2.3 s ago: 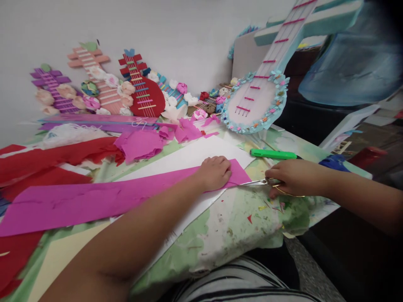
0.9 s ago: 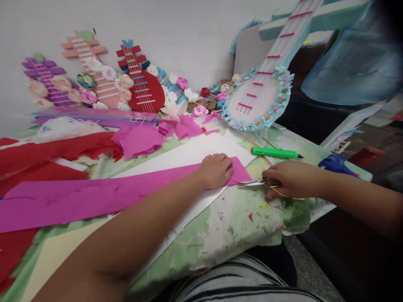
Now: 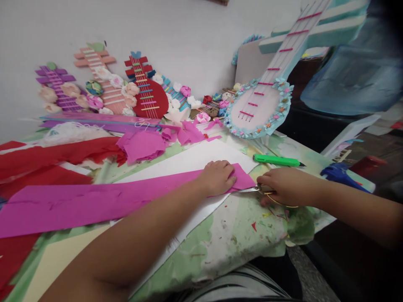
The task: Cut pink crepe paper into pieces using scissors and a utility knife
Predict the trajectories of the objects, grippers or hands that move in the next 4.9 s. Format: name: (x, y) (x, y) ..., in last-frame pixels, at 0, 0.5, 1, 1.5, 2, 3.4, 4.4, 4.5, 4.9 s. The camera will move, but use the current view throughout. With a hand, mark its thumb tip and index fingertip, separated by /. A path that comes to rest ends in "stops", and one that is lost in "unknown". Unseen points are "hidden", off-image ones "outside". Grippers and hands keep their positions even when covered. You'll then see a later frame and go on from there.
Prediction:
gold-handled scissors: (262, 190) (264, 189) (266, 190) (267, 191) (267, 188) (278, 185) (277, 187) stops
left hand: (236, 177)/(234, 173) (239, 182)/(227, 178) (233, 177)/(228, 180) (231, 178)/(227, 181) (229, 175)/(224, 178) stops
right hand: (262, 202)/(268, 192) (265, 202)/(271, 193) (267, 201)/(269, 191) (268, 203)/(272, 193) (269, 199)/(273, 189) (278, 198)/(282, 188) (276, 202)/(282, 193) stops

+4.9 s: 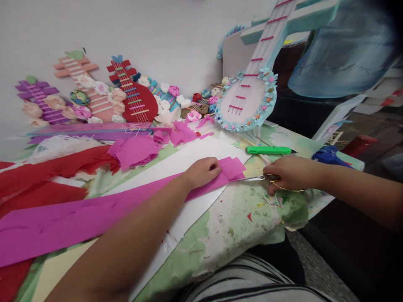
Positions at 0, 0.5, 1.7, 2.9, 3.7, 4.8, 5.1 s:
gold-handled scissors: (268, 178) (272, 177) (271, 178) (257, 177) (254, 179) (252, 179) (250, 180)
right hand: (268, 190)/(273, 183) (273, 189)/(278, 179) (271, 190)/(276, 180) (256, 191)/(264, 182) (255, 193)/(262, 183) (252, 192)/(259, 181) (249, 192)/(256, 182)

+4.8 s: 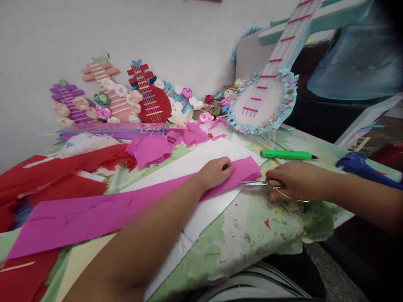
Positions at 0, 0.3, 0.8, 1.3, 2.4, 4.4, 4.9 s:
gold-handled scissors: (269, 184) (267, 185) (260, 186) (257, 188) (250, 186) hidden (297, 279)
long pink crepe paper strip: (139, 203) (142, 204) (143, 202) (143, 202) (146, 201) (203, 246) (202, 254)
left hand: (233, 168)/(229, 172) (235, 167)/(230, 171) (236, 167)/(231, 170) (236, 167)/(232, 171) (237, 166)/(233, 169) outside (244, 294)/(241, 279)
right hand: (270, 198)/(277, 187) (267, 198)/(273, 187) (262, 201)/(265, 190) (256, 200)/(260, 190) (251, 199)/(255, 185) unknown

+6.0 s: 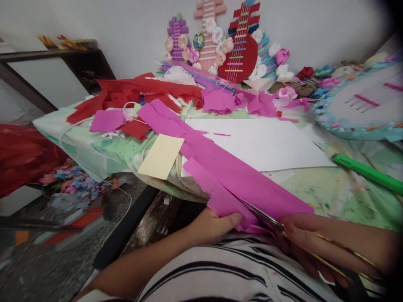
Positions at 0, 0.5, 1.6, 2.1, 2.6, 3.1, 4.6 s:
gold-handled scissors: (287, 232) (274, 226) (276, 229) (270, 225) (259, 218) (252, 212) (243, 203)
long pink crepe paper strip: (225, 174) (222, 172) (224, 173) (222, 173) (220, 172) (217, 170) (214, 169)
left hand: (243, 217)/(242, 219) (242, 215)/(244, 213) (229, 203)/(230, 201) (229, 201)/(231, 204) (230, 207)/(235, 210) (228, 204)/(236, 205) (224, 197)/(224, 207)
right hand: (282, 229)/(290, 258) (261, 226)/(273, 243) (265, 234)/(273, 253) (262, 217)/(291, 265) (255, 210)/(272, 255) (233, 215)/(250, 231) (229, 204)/(246, 232)

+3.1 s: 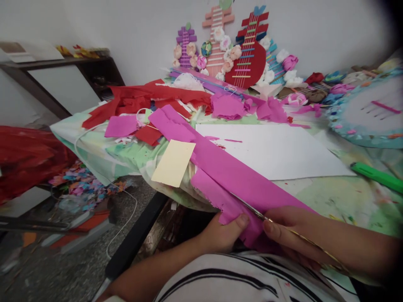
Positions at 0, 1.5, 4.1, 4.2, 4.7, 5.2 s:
gold-handled scissors: (275, 225) (265, 215) hidden (244, 201) (241, 200) (230, 195)
long pink crepe paper strip: (233, 179) (231, 177) (226, 177) (226, 176) (225, 175) (220, 171)
left hand: (248, 215)/(254, 216) (244, 208)/(241, 217) (226, 197)/(233, 203) (215, 190)/(223, 197) (213, 189)/(217, 192) (215, 185)/(219, 187)
right hand: (256, 228)/(272, 246) (252, 217)/(269, 247) unknown

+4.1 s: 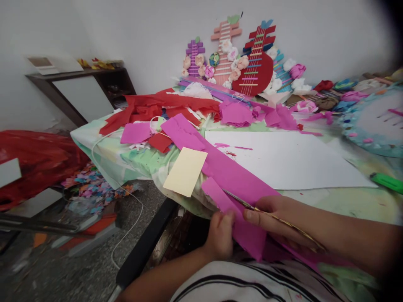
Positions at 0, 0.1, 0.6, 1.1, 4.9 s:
gold-handled scissors: hidden (260, 212) (258, 211) (246, 206) hidden
left hand: (241, 207)/(247, 213) (230, 199)/(236, 207) (226, 197)/(229, 200) (229, 194)/(232, 196) (216, 194)/(223, 198)

